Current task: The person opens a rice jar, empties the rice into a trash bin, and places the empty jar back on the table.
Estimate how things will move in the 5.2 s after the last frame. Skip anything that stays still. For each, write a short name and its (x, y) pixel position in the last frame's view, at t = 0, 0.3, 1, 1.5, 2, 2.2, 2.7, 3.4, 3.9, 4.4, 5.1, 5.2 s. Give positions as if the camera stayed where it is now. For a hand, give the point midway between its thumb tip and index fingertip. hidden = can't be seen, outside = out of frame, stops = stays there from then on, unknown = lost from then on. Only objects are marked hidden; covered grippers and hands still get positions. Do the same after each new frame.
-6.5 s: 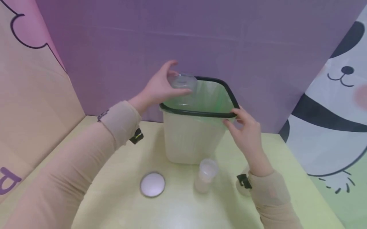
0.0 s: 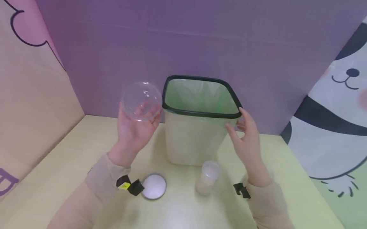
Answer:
short wide clear plastic jar: hidden (140, 118) (138, 132) (138, 142) (131, 144) (124, 141) (130, 150) (127, 156) (124, 157) (123, 157) (124, 161) (124, 161)

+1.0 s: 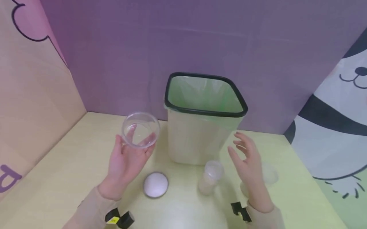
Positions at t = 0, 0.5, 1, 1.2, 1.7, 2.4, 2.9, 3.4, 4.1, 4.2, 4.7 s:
short wide clear plastic jar: (141, 130) (140, 140) (133, 142) (126, 140) (133, 148) (129, 154) (126, 154) (126, 154) (127, 160) stops
left hand: (129, 127) (128, 134) (125, 137) (121, 136) (136, 148) (129, 154) (126, 156) (125, 157) (119, 149) (119, 146) (122, 141)
right hand: (234, 141) (227, 145) (220, 155) (216, 158) (207, 170) (206, 173) (207, 173) (209, 173) (214, 169) (215, 166) (215, 169)

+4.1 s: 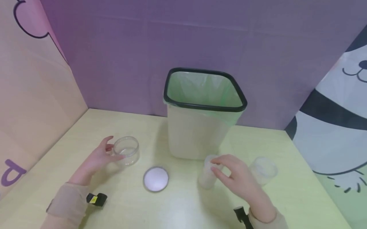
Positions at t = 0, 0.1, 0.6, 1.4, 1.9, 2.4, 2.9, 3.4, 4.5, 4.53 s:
tall narrow clear jar of rice: (209, 173) (209, 173) (209, 173) (214, 177) (214, 177) (216, 168) (211, 170) (204, 177) stops
small translucent screw lid: (212, 162) (212, 162) (212, 162) (217, 168) (218, 168) (214, 157) (205, 161) (196, 172) stops
left hand: (120, 145) (120, 142) (123, 137) (141, 150) (141, 149) (146, 149) (189, 156) (201, 168) (198, 170) (198, 170)
right hand: (212, 164) (214, 161) (215, 164) (211, 181) (210, 180) (212, 173) (207, 175) (200, 183) stops

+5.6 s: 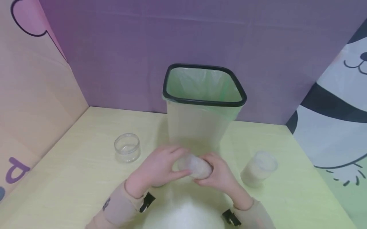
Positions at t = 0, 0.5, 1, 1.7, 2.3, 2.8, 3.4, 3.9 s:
tall narrow clear jar of rice: (198, 167) (199, 168) (197, 170) (197, 170) (199, 170) (206, 164) (226, 152) (230, 149)
small translucent screw lid: (186, 163) (187, 165) (184, 165) (184, 166) (186, 167) (183, 157) (188, 170) (189, 182)
left hand: (191, 163) (190, 165) (188, 163) (190, 167) (190, 168) (187, 156) (192, 168) (190, 181)
right hand: (197, 171) (197, 171) (198, 173) (197, 174) (197, 173) (203, 168) (220, 155) (223, 153)

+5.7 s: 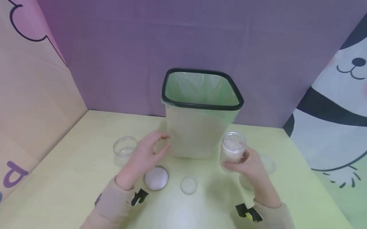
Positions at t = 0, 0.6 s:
left hand: (171, 140) (172, 102)

